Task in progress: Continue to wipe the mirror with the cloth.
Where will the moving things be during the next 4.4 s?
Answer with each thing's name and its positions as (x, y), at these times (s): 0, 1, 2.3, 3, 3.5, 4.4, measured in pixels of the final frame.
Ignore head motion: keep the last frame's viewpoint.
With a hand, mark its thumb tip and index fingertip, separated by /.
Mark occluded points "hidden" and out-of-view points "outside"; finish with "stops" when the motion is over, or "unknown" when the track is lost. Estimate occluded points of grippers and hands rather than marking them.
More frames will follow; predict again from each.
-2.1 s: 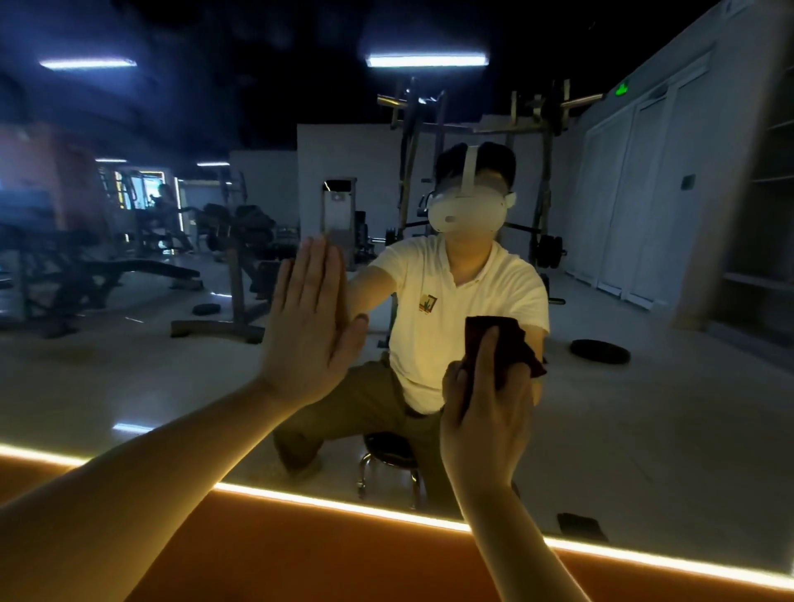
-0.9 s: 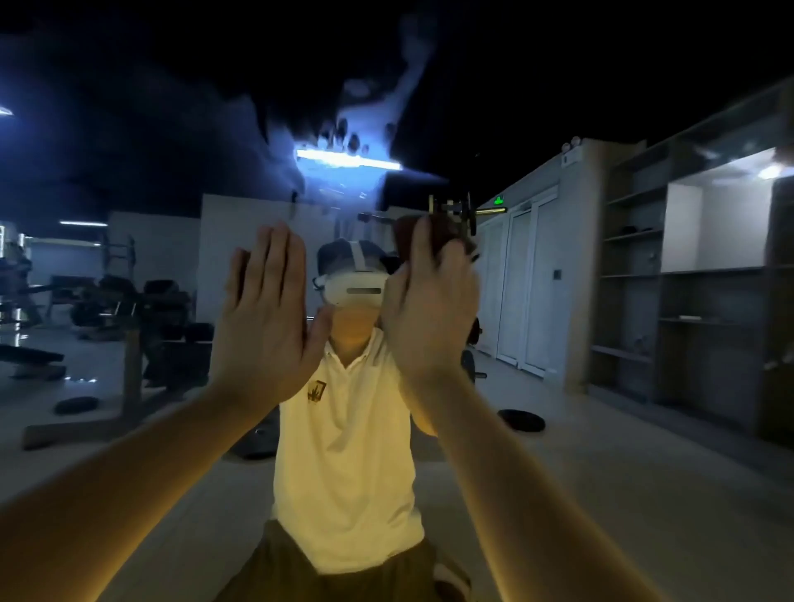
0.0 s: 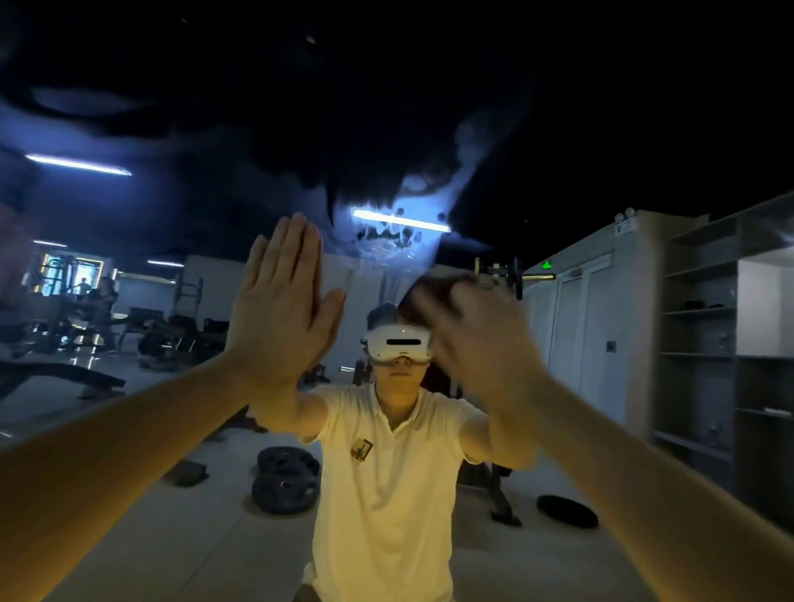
dark red cloth: (432, 302) (415, 225) (431, 187) (335, 334) (392, 257) (337, 452)
left hand: (334, 285)/(306, 226) (329, 259)/(307, 204) (337, 266)/(309, 204) (305, 271)/(305, 216) (289, 345)/(273, 286) (267, 442)/(242, 367)
right hand: (434, 330)/(425, 285) (417, 252)/(411, 208) (410, 209)/(419, 188) (330, 371)/(323, 337) (380, 292)/(388, 246) (330, 501)/(325, 442)

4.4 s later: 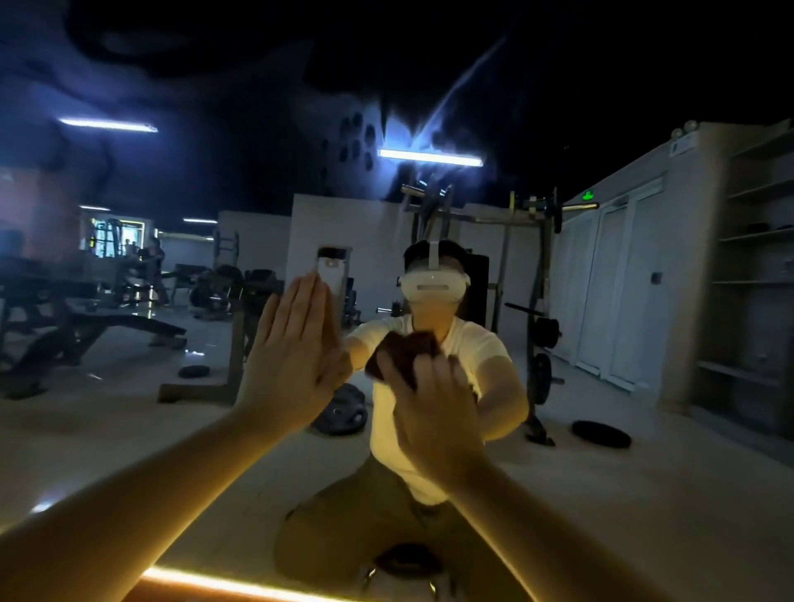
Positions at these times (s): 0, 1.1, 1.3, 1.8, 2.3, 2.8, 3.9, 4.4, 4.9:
dark red cloth: (404, 356) (538, 401) (444, 408) (347, 458) (445, 327) (321, 379) (294, 241) (429, 151) (498, 119)
left hand: (347, 346)/(318, 286) (339, 432)/(315, 346) (316, 444)/(304, 361) (289, 398)/(280, 344) (279, 344)/(254, 280) (271, 350)/(253, 285) (249, 236)/(254, 193) (280, 191)/(272, 139) (288, 153)/(269, 98)
right hand: (402, 395)/(393, 348) (525, 417)/(541, 386) (418, 440)/(442, 395) (338, 505)/(333, 460) (437, 331)/(462, 302) (312, 407)/(306, 368) (274, 252)/(303, 226) (423, 160)/(440, 149) (492, 124)/(519, 108)

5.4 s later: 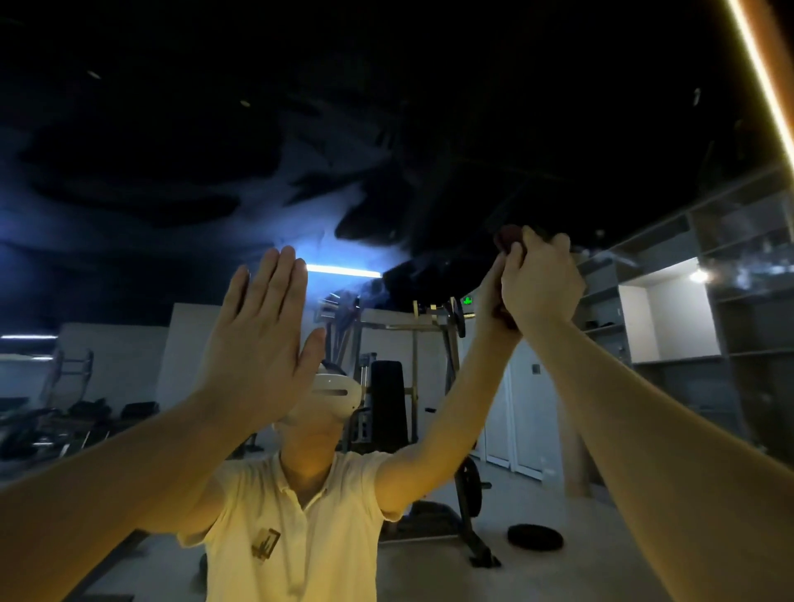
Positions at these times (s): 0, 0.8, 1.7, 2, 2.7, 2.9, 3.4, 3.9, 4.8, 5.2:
dark red cloth: (512, 242) (315, 315) (292, 287) (370, 271) (353, 339) (432, 277) (394, 270) (309, 328) (280, 218) (258, 309)
left hand: (321, 321)/(294, 262) (246, 315)/(226, 255) (243, 327)/(230, 265) (239, 325)/(224, 265) (250, 327)/(221, 266) (249, 328)/(222, 268) (250, 329)/(223, 267) (254, 331)/(224, 268) (173, 358)/(148, 287) (168, 364)/(148, 289)
right hand: (522, 241)/(532, 231) (317, 344)/(309, 304) (287, 325)/(290, 281) (367, 298)/(364, 262) (341, 375)/(350, 339) (430, 288)/(437, 266) (385, 285)/(386, 265) (301, 361)/(303, 333) (273, 247)/(282, 218) (250, 319)/(247, 307)

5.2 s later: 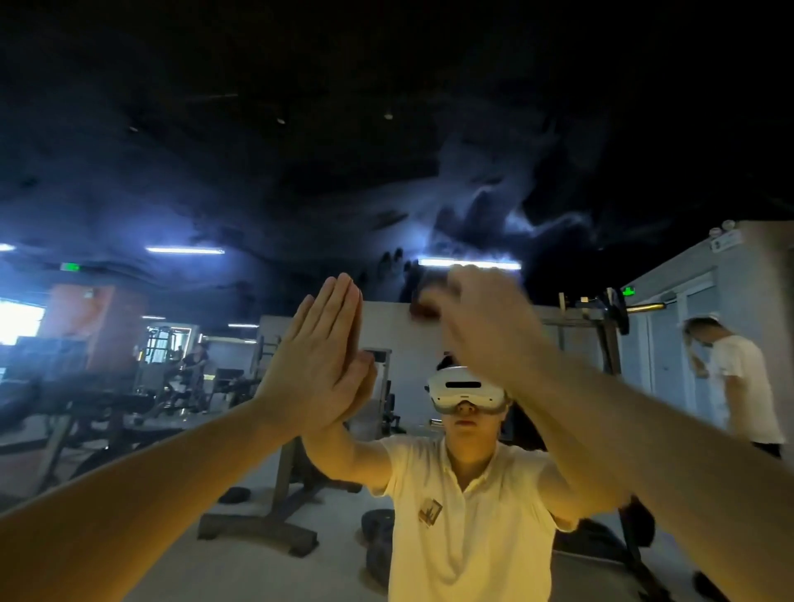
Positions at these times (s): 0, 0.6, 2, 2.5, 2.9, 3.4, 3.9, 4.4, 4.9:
dark red cloth: (433, 302) (415, 530) (392, 595) (584, 582) outside outside outside (383, 552) (241, 494)
left hand: (366, 347)/(350, 287) (367, 436)/(356, 373) (359, 518)/(346, 442) (380, 525)/(347, 444) outside/(315, 528) outside/(278, 536) outside/(263, 530) outside/(265, 548) (220, 461)/(221, 397)
right hand: (427, 311)/(424, 300) (424, 574)/(412, 551) outside outside/(587, 573) outside outside outside/(541, 600) (373, 601)/(384, 538) (215, 537)/(230, 488)

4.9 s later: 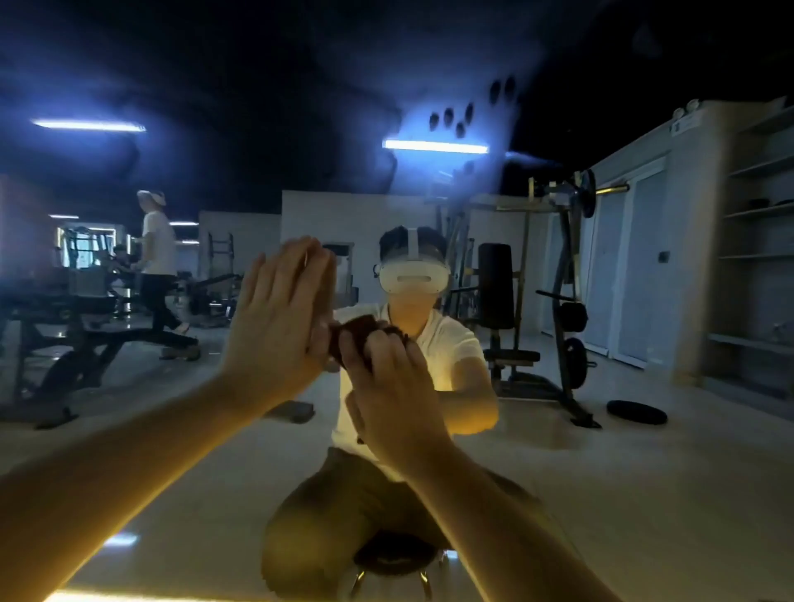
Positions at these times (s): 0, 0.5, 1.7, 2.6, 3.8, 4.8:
dark red cloth: (363, 340) (465, 224) (617, 136) (413, 53) outside (342, 160)
left hand: (335, 313)/(319, 252) (361, 250)/(331, 189) (374, 198)/(332, 126) (348, 118)/(329, 58) (360, 133)/(328, 59) (269, 147)/(251, 94)
right hand: (352, 376)/(348, 336) (442, 242)/(443, 224) (622, 136)/(644, 111) (392, 75)/(404, 73) (494, 3)/(507, 1) (338, 204)/(336, 149)

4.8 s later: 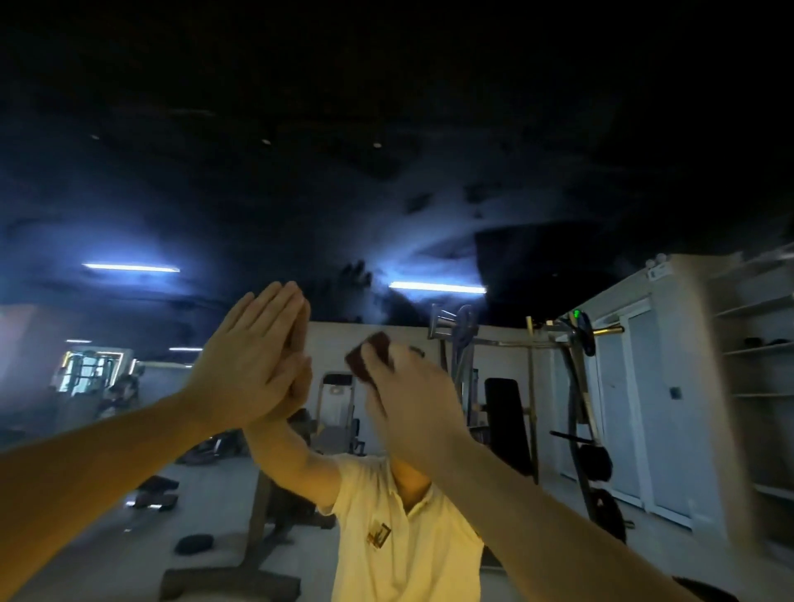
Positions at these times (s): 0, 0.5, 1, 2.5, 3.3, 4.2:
dark red cloth: (371, 356) (405, 238) (439, 238) (398, 257) (244, 484) (329, 383)
left hand: (308, 346)/(296, 298) (282, 335)/(256, 280) (280, 336)/(254, 281) (265, 341)/(250, 288) (205, 387)/(202, 333) (184, 529)/(163, 462)
right hand: (365, 396)/(367, 347) (392, 252)/(402, 238) (431, 247)/(446, 232) (393, 267)/(405, 253) (243, 523)/(226, 484) (315, 403)/(330, 366)

